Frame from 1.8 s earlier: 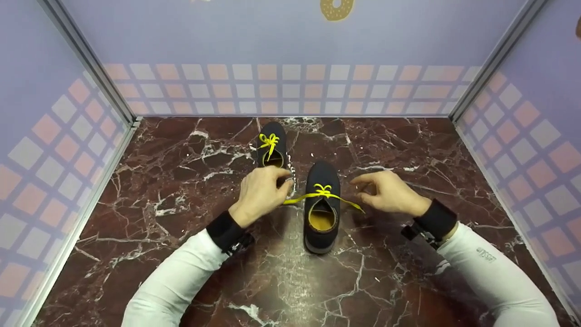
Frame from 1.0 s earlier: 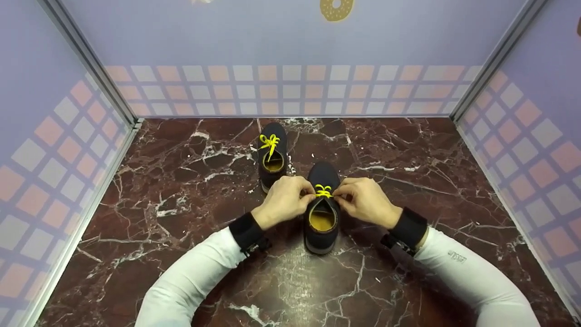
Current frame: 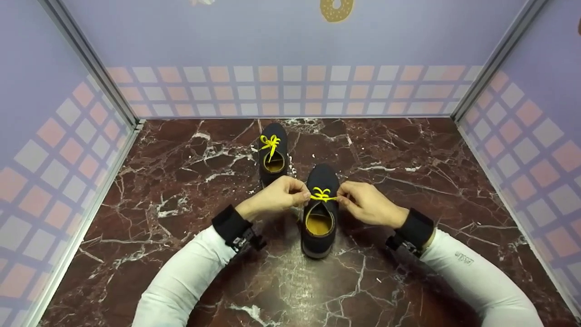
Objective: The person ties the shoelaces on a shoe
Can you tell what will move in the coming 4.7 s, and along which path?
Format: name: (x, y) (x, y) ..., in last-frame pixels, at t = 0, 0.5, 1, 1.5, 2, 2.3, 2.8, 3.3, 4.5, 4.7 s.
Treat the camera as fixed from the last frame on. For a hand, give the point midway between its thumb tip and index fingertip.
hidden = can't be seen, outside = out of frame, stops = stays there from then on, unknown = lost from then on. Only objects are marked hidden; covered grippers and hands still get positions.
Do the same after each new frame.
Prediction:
left hand: (306, 198) (315, 192) (318, 188) (320, 190) stops
right hand: (337, 196) (337, 198) (337, 200) (341, 198) (344, 194) (343, 185) (338, 168) (309, 159) (276, 175) (287, 170)

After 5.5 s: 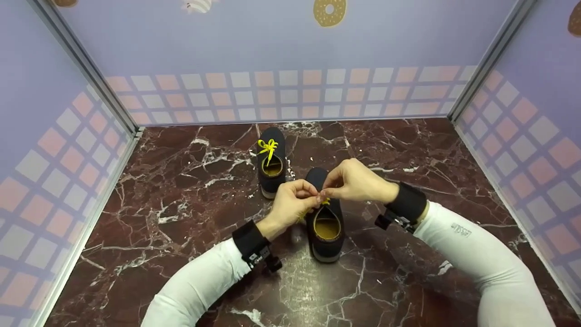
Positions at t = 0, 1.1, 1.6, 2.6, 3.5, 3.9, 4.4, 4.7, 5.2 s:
left hand: (317, 195) (302, 202) (301, 194) (325, 206) (338, 212) (320, 188) stops

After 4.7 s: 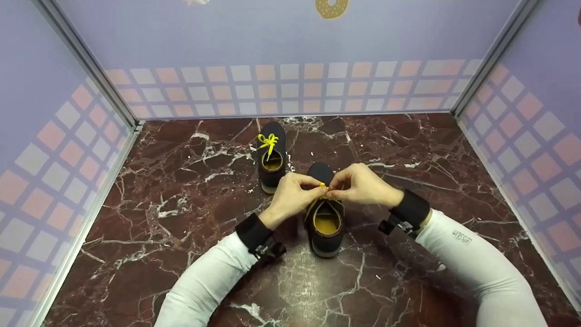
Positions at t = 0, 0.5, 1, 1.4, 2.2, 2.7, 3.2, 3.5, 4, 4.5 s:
left hand: (323, 184) (323, 184) (323, 183) (322, 182) (320, 189) (321, 192) (321, 192) (317, 192) (314, 195) (309, 195)

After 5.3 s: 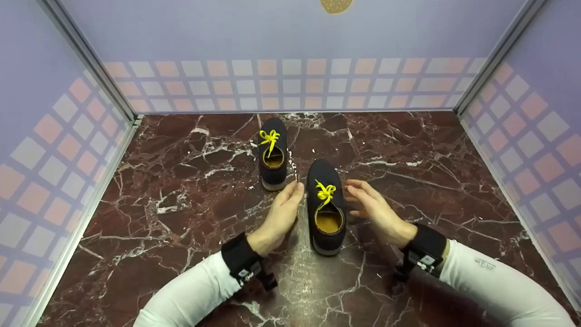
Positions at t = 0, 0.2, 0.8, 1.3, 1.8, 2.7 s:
black sneaker with yellow insole: (326, 207) (326, 207) (325, 203) (325, 192) (322, 181) (316, 159)
yellow shoelace: (326, 193) (326, 193) (325, 188) (324, 177) (322, 167) (315, 144)
left hand: (300, 179) (307, 184) (310, 179) (309, 169) (307, 158) (300, 133)
right hand: (342, 183) (345, 186) (335, 185) (333, 174) (330, 164) (322, 141)

